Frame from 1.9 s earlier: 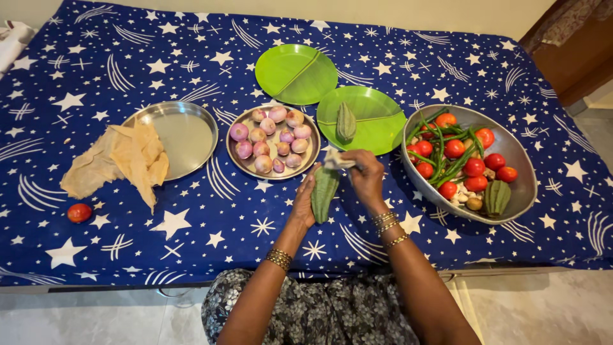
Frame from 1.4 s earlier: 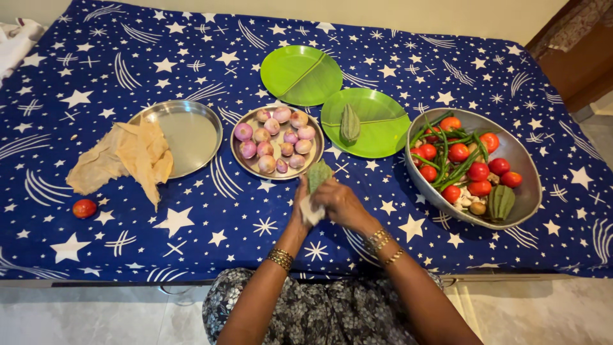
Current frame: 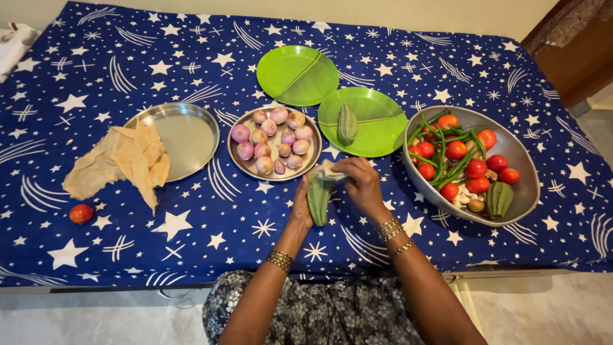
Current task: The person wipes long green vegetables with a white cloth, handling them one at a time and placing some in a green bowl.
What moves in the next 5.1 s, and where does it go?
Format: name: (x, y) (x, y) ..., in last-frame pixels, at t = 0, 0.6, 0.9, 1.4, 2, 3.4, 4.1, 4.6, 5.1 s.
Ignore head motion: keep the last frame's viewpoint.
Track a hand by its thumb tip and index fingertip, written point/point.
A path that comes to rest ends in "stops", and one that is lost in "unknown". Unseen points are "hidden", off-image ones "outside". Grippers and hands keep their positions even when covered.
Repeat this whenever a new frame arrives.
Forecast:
white cloth: (329, 172) (326, 173) (323, 173) (341, 159) (345, 141) (366, 143) (357, 135) (349, 151) (368, 157)
green ridge gourd piece: (319, 197) (321, 202) (322, 205) (324, 188) (342, 166) (345, 171) (339, 170) (331, 171) (364, 124)
left hand: (303, 176)/(319, 168) (313, 178)/(320, 167) (315, 180)/(322, 167) (311, 175)/(319, 163) (332, 151)/(333, 139) (343, 165)/(348, 158) (336, 159)/(346, 162) (325, 158)/(335, 160) (368, 143)/(361, 113)
right hand: (344, 180)/(333, 172) (337, 183)/(329, 178) (334, 185)/(326, 178) (352, 170)/(341, 160) (363, 148)/(356, 135) (368, 153)/(369, 144) (364, 150)/(364, 140) (351, 158)/(350, 151) (365, 161)/(363, 155)

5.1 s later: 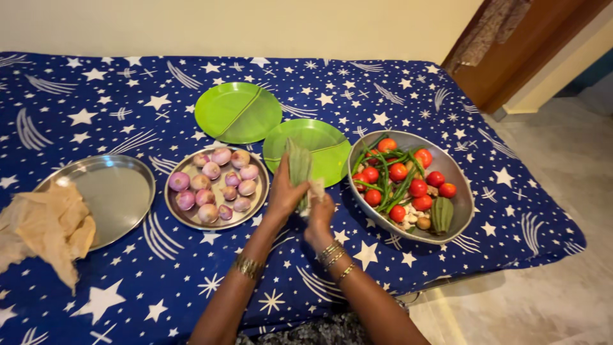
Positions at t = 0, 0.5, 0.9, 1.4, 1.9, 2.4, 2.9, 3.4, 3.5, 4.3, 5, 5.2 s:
white cloth: (315, 191) (270, 201) (258, 227) (255, 230) (286, 202) (318, 172) (269, 197) (288, 191) (263, 206) (264, 200) (266, 200) (271, 193)
green ridge gourd piece: (299, 167) (311, 148) (312, 165) stops
green ridge gourd piece: (442, 215) (442, 215) (448, 214) (449, 186) (309, 182) (297, 192) (263, 180) (273, 187) (263, 179) (268, 179) (266, 177) (262, 182)
left hand: (308, 182)/(298, 152) (323, 163)/(323, 143) (439, 216)/(450, 215) (448, 205)/(453, 187) (298, 194)/(297, 180) (288, 199)/(289, 184) (248, 185)/(254, 174) (268, 194)/(269, 180) (253, 190)/(258, 183) (250, 185)/(262, 179) (259, 193)/(267, 185) (254, 191)/(262, 185)
right hand: (313, 196)/(310, 189) (288, 211)/(282, 209) (267, 226)/(265, 218) (265, 232)/(264, 223) (298, 207)/(294, 203) (328, 188)/(329, 173) (283, 207)/(276, 197) (291, 203)/(287, 190) (273, 215)/(269, 209) (276, 218)/(266, 205) (279, 214)/(270, 204) (283, 209)/(277, 196)

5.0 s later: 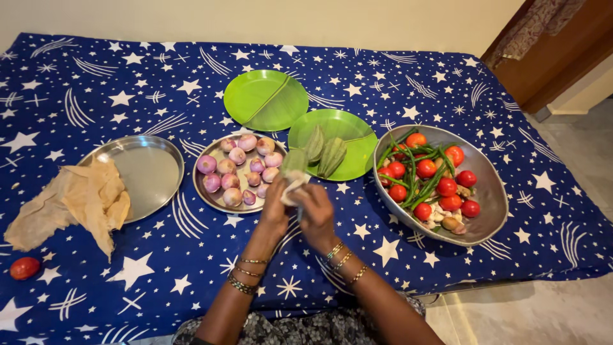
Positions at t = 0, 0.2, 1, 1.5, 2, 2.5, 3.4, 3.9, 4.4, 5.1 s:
white cloth: (294, 185) (299, 179) (299, 186) (334, 160) (283, 194) (305, 177) (325, 163) (299, 185) (317, 170) (334, 158)
green ridge gourd piece: (294, 164) (289, 168) (290, 173) (301, 181) (284, 168) (297, 179) (288, 181) (291, 186) (301, 186) (309, 187)
left hand: (286, 178)/(294, 171) (281, 176)/(289, 172) (278, 175)/(292, 168) (284, 179)/(306, 180) (270, 175)/(285, 178) (285, 174)/(298, 176) (278, 174)/(301, 184) (281, 180)/(296, 182) (286, 172)/(305, 169) (311, 188)/(310, 165)
right hand: (306, 200)/(298, 190) (310, 195)/(305, 182) (306, 197)/(307, 188) (337, 165)/(339, 156) (296, 205)/(289, 196) (316, 190)/(308, 175) (332, 177)/(327, 162) (308, 195)/(301, 188) (326, 190)/(319, 173) (346, 172)/(342, 159)

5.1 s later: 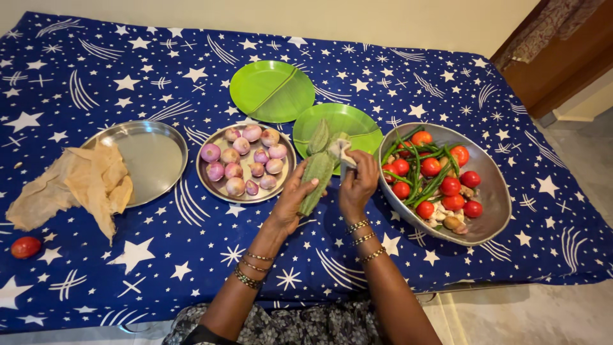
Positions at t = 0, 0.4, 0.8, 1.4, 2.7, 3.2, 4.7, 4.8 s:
white cloth: (341, 152) (288, 186) (328, 158) (327, 161) (306, 175) (326, 158) (325, 161) (315, 164)
green ridge gourd piece: (315, 180) (285, 164) (310, 187) (304, 186) (290, 182) (308, 192) (302, 191) (300, 192)
left hand: (317, 181)/(317, 159) (278, 168)/(285, 154) (309, 177)/(316, 164) (296, 171)/(309, 168) (281, 164)/(293, 156) (310, 176)/(315, 170) (291, 171)/(309, 169) (288, 172)/(304, 172)
right hand: (353, 167)/(349, 154) (309, 194)/(298, 184) (340, 175)/(337, 160) (337, 178)/(334, 160) (314, 189)/(308, 175) (332, 173)/(330, 161) (334, 169)/(335, 159) (323, 178)/(320, 166)

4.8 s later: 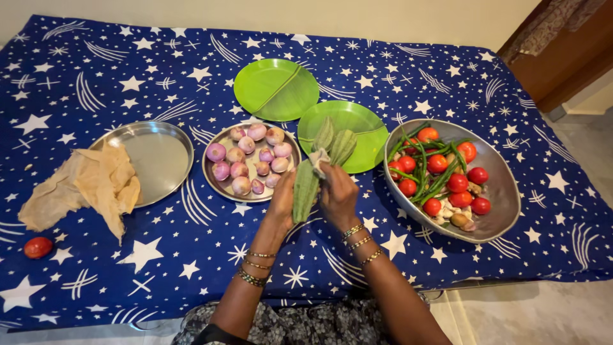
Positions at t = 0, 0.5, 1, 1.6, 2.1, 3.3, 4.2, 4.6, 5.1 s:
white cloth: (319, 162) (316, 168) (287, 188) (323, 167) (299, 195) (332, 162) (316, 172) (323, 179) (324, 174)
green ridge gourd piece: (305, 191) (303, 192) (273, 181) (292, 183) (287, 181) (306, 189) (309, 195) (284, 181) (295, 186)
left hand: (293, 171)/(309, 170) (292, 170)/(309, 169) (264, 171)/(274, 167) (278, 166)/(296, 167) (273, 173)/(284, 170) (294, 169)/(317, 173) (298, 178)/(312, 182) (273, 172)/(285, 173) (281, 173)/(300, 176)
right hand: (327, 177)/(324, 164) (319, 185)/(316, 169) (300, 201)/(289, 189) (330, 175)/(330, 160) (306, 194)/(299, 188) (332, 168)/(334, 157) (318, 176)/(316, 168) (323, 175)/(322, 167) (322, 172)/(323, 165)

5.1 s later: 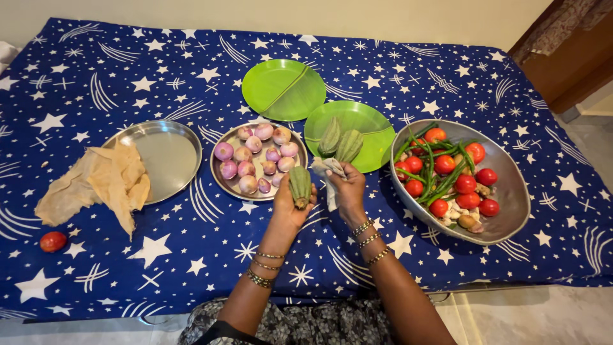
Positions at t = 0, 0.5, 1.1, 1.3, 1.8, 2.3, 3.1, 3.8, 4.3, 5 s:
white cloth: (329, 173) (312, 198) (333, 173) (323, 180) (330, 176) (320, 179) (316, 190) (319, 197) (331, 179) (326, 182)
green ridge gourd piece: (300, 185) (286, 181) (305, 184) (302, 185) (291, 173) (305, 169) (297, 167) (300, 160) (307, 163) (303, 166)
left hand: (287, 172)/(305, 175) (271, 167)/(284, 167) (294, 172)/(314, 173) (291, 172)/(307, 172) (286, 167)/(274, 157) (309, 176)/(296, 150) (305, 181)/(282, 146) (304, 174)/(285, 138) (317, 178)/(294, 147) (303, 175)/(290, 146)
right hand: (327, 171)/(328, 164) (311, 195)/(309, 189) (334, 167)/(334, 161) (323, 174)/(323, 167) (330, 170)/(330, 162) (321, 172)/(319, 168) (315, 180)/(312, 176) (317, 184)/(319, 164) (317, 181)/(324, 165) (315, 187)/(322, 168)

